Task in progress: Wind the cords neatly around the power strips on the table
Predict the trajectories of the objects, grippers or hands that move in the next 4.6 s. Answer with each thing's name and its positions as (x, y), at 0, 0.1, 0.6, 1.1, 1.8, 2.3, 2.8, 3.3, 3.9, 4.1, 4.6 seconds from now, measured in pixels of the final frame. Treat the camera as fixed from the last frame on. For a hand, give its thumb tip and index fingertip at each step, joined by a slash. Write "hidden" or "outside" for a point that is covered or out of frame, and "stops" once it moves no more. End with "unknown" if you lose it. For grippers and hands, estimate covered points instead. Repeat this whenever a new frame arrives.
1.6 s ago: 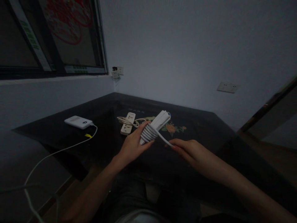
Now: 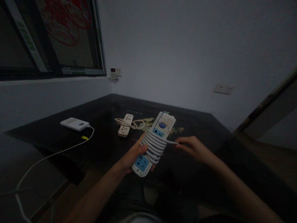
white power strip with blue sockets: (155, 144) (157, 147) (171, 178) (164, 170) (161, 152) (158, 142) (161, 154) (163, 157) (162, 155) (161, 153) (161, 151)
left hand: (148, 146)/(156, 136) (148, 150)/(159, 140) (161, 192)/(171, 164) (165, 179)/(164, 164) (163, 164)/(162, 143) (160, 153)/(155, 134) (163, 158)/(160, 144) (162, 155)/(163, 151) (162, 154)/(159, 145) (164, 157)/(158, 140) (164, 161)/(157, 141)
right hand: (175, 145)/(175, 150) (174, 146)/(171, 147) (166, 150)/(163, 153) (164, 153)/(158, 145) (169, 156)/(157, 158) (168, 153)/(163, 144) (175, 146)/(170, 141) (172, 144)/(168, 140) (171, 149)/(167, 143) (171, 150)/(168, 145) (170, 152)/(162, 143)

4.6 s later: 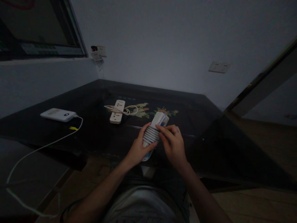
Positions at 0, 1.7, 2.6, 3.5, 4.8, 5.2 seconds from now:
white power strip with blue sockets: (154, 133) (157, 137) (150, 143) (186, 117) (194, 121) (194, 121)
left hand: (157, 142)/(150, 124) (154, 137)/(149, 126) (145, 126)/(150, 126) (158, 114)/(157, 113) (155, 125)/(157, 124) (150, 114)/(151, 107)
right hand: (163, 134)/(155, 125) (148, 160)/(167, 139) (149, 165)/(160, 141) (185, 128)/(192, 116) (197, 122)/(201, 118) (198, 122)/(199, 115)

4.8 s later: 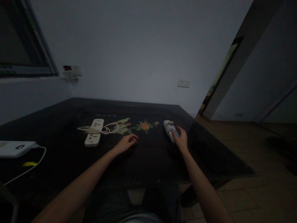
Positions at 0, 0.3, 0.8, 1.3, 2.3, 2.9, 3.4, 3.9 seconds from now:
cream power strip with cream cord: (95, 132) (95, 132) (95, 132) (95, 132) (143, 144) (142, 144) (142, 141) (143, 138)
left hand: (136, 141)/(138, 140) (130, 131)/(130, 123) (84, 124)/(82, 122) (89, 125)/(88, 125) (133, 136)/(132, 136) (133, 136)/(132, 138) (133, 135)/(132, 136) (133, 133)/(134, 131)
right hand: (174, 132)/(176, 127) (173, 132)/(174, 125) (122, 137)/(122, 128) (99, 136)/(101, 129) (146, 145)/(147, 137) (139, 149)/(141, 133) (141, 147)/(141, 133) (142, 143)/(143, 131)

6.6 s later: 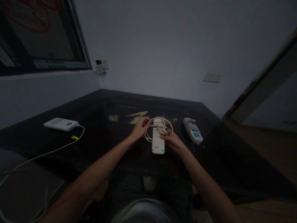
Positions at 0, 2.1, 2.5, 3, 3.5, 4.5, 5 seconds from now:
cream power strip with cream cord: (158, 136) (158, 130) (158, 130) (159, 130) (158, 129) (160, 130) (160, 131)
left hand: (151, 123)/(152, 121) (159, 139)/(161, 132) (159, 138)/(161, 131) (161, 140)/(161, 132) (160, 134)/(163, 131) (149, 119)/(151, 123) (156, 135)/(158, 135)
right hand: (160, 137)/(159, 129) (160, 136)/(164, 120) (160, 136)/(165, 119) (161, 134)/(165, 119) (160, 133)/(164, 119) (164, 134)/(163, 124) (163, 135)/(162, 126)

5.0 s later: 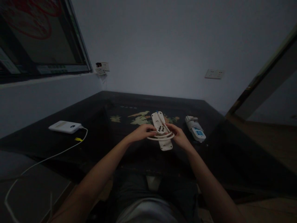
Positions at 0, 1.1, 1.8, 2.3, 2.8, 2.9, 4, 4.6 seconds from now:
cream power strip with cream cord: (162, 131) (165, 126) (152, 122) (148, 121) (145, 119) (145, 119) (150, 127) (153, 133)
right hand: (164, 135)/(163, 125) (168, 128)/(170, 119) (150, 132)/(152, 116) (172, 121)/(169, 125) unknown

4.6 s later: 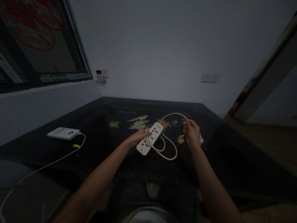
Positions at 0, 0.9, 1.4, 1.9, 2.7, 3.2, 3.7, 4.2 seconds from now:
cream power strip with cream cord: (150, 138) (150, 144) (151, 145) (151, 143) (152, 142) (151, 144) (151, 148) (151, 147)
left hand: (152, 134)/(153, 136) (147, 131)/(146, 128) (158, 138)/(161, 136) (179, 166)/(181, 164) (162, 151)/(163, 150) (157, 150)/(158, 149) (158, 146)/(161, 141) (159, 147)/(162, 142)
right hand: (185, 120)/(183, 121) (189, 119)/(187, 121) (196, 127)/(194, 125) (197, 148)/(195, 147) (177, 173)/(175, 173) (173, 163)/(170, 166) (172, 159)/(170, 161) (165, 152)/(164, 154)

